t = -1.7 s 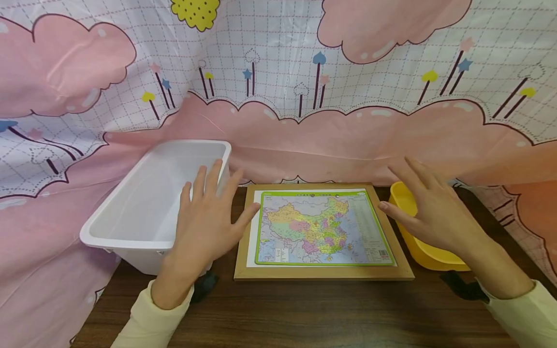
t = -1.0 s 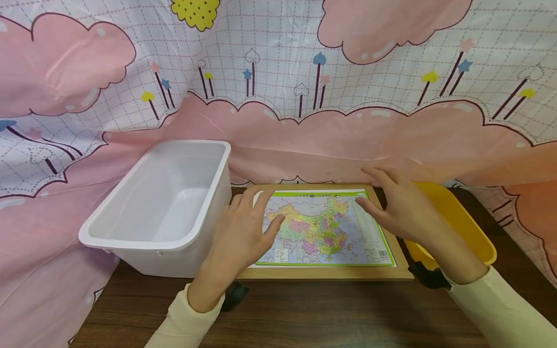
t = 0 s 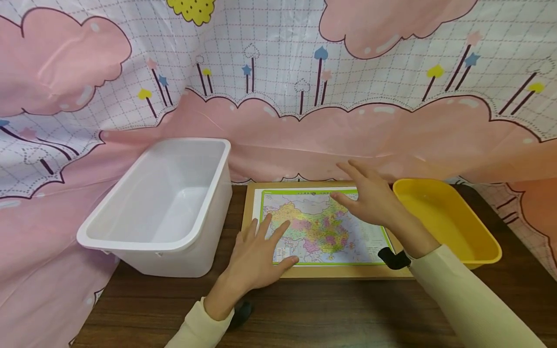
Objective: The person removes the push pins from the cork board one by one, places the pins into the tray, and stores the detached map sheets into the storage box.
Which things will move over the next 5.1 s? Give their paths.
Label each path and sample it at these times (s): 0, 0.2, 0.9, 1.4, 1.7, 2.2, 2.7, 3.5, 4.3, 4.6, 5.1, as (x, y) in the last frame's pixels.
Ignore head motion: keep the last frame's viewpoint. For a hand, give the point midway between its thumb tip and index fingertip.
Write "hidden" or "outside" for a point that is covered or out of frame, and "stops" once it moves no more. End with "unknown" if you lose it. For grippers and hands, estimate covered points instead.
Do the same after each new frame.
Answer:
left hand: (296, 236) (296, 242) (292, 253) stops
right hand: (337, 178) (334, 179) (329, 183) (325, 187) (329, 194) (334, 195) (334, 193) (320, 194) stops

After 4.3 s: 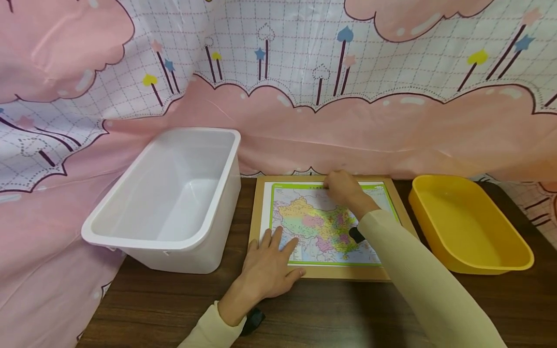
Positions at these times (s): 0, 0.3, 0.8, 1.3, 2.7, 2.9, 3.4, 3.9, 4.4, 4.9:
small metal push pin: (325, 187) (324, 187) (324, 187) (324, 186) (324, 182) (325, 182) (344, 180) (382, 178) (428, 182) (457, 196)
left hand: (304, 251) (304, 251) (305, 251) (305, 251) (306, 251) (306, 252) (307, 252) (314, 247) (351, 250) (411, 264)
right hand: (333, 191) (334, 187) (332, 189) (328, 189) (328, 185) (329, 185) (348, 185) (383, 182) (426, 185) (454, 197)

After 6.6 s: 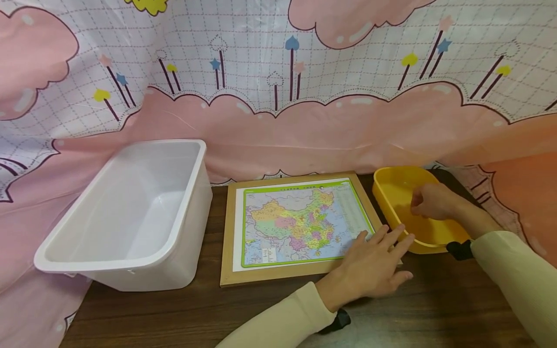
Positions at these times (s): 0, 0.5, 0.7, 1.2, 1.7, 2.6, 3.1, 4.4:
small metal push pin: (412, 210) (417, 218) (418, 222) (420, 222) (421, 228) stops
left hand: (416, 253) (414, 257) (413, 256) (403, 248) (390, 238) (330, 223) (295, 227) unknown
right hand: (414, 211) (420, 221) (420, 223) (418, 218) (409, 193) (383, 172) (347, 174) (316, 176)

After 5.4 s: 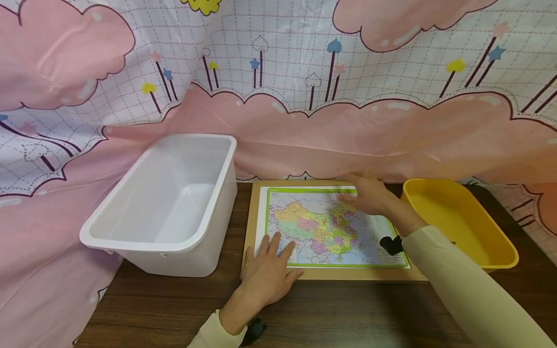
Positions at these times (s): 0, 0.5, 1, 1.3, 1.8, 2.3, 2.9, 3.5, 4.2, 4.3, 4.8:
right hand: (340, 186) (339, 197) (339, 200) (343, 196) (345, 193) (348, 191) (348, 189) (348, 192) (347, 192) (345, 191) (358, 191)

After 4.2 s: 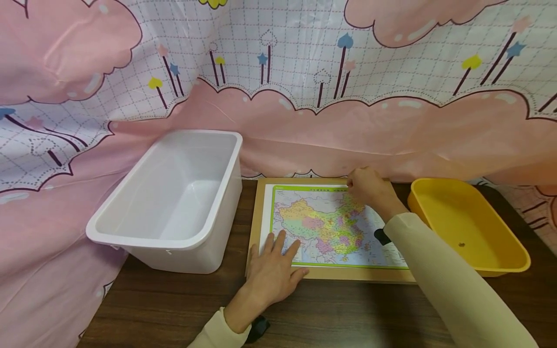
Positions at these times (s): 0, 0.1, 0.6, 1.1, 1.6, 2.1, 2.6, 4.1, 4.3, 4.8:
small metal push pin: (349, 185) (349, 185) (357, 185) (382, 184) (413, 185) (435, 191) (444, 201) hidden hidden hidden
left hand: (307, 252) (307, 252) (308, 253) (309, 252) (320, 251) (361, 262) (380, 267) (380, 265) (378, 264) (368, 258)
right hand: (353, 191) (352, 191) (365, 190) (389, 188) (419, 189) (438, 194) (446, 204) (438, 209) (437, 204) (430, 187)

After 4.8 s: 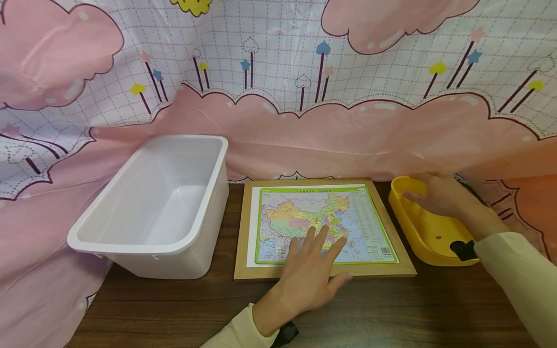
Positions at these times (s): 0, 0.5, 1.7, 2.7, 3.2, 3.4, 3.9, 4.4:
left hand: (351, 253) (318, 240) (291, 245) (288, 248) (286, 249) (286, 249) (283, 243) (283, 244)
right hand: (408, 184) (385, 176) (347, 210) (352, 208) (365, 205) (366, 203) (370, 192) (370, 189)

